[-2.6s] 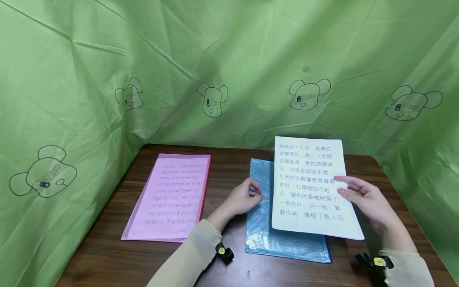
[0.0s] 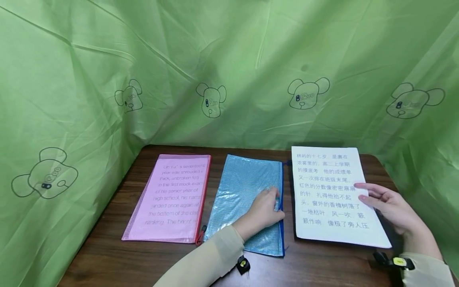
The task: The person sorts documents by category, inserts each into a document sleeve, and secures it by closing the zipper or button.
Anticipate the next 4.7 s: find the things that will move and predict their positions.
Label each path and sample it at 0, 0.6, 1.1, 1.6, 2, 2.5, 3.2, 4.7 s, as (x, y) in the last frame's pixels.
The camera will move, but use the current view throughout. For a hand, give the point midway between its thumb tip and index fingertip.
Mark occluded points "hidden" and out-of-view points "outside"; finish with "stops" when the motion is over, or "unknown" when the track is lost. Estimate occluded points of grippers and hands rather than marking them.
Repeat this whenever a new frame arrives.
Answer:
white paper with Chinese text: (334, 194) (333, 199) (329, 208) (320, 199) (311, 191) (306, 191) (294, 192) (307, 188)
left hand: (281, 206) (274, 193) (271, 187) stops
right hand: (358, 193) (358, 195) (350, 199) (336, 187) (329, 180) (325, 179) (316, 180) (329, 176)

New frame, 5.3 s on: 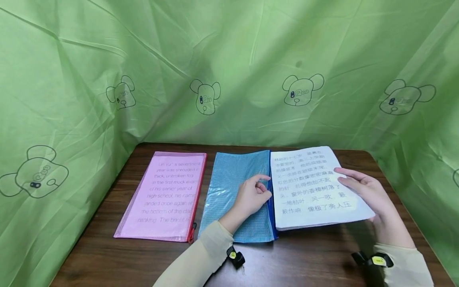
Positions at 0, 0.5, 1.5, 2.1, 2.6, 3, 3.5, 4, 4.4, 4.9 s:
white paper with Chinese text: (316, 187) (312, 191) (321, 194) (322, 199) (309, 189) (307, 188) (301, 188) stops
right hand: (338, 175) (334, 180) (339, 193) (341, 192) (330, 184) (328, 181) (322, 182) stops

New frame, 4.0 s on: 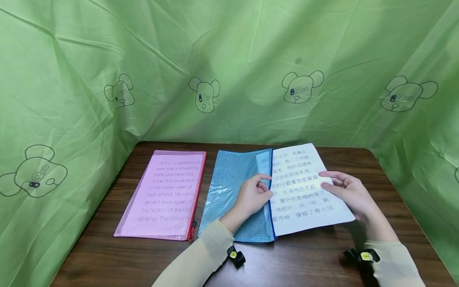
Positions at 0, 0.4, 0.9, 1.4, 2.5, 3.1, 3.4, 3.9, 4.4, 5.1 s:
white paper with Chinese text: (300, 188) (304, 187) (301, 185) (285, 188) (259, 193) (246, 195) stops
left hand: (270, 187) (269, 186) (268, 185) (269, 185) (272, 187) (275, 189) (271, 191) (264, 163) (263, 150) (265, 154)
right hand: (321, 181) (324, 181) (322, 180) (307, 184) (288, 187) (276, 191) (275, 194) (280, 169) (276, 157) (273, 158)

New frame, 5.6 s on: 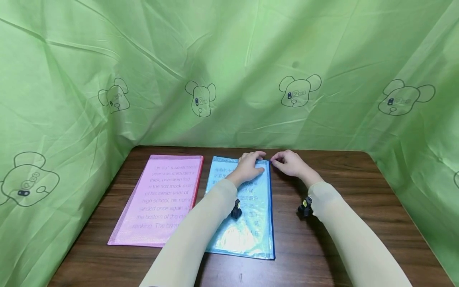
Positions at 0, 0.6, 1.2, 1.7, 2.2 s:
left hand: (265, 161) (264, 160) (262, 159) (248, 146) (249, 146)
right hand: (272, 162) (269, 161) (269, 163) (274, 200) (289, 245)

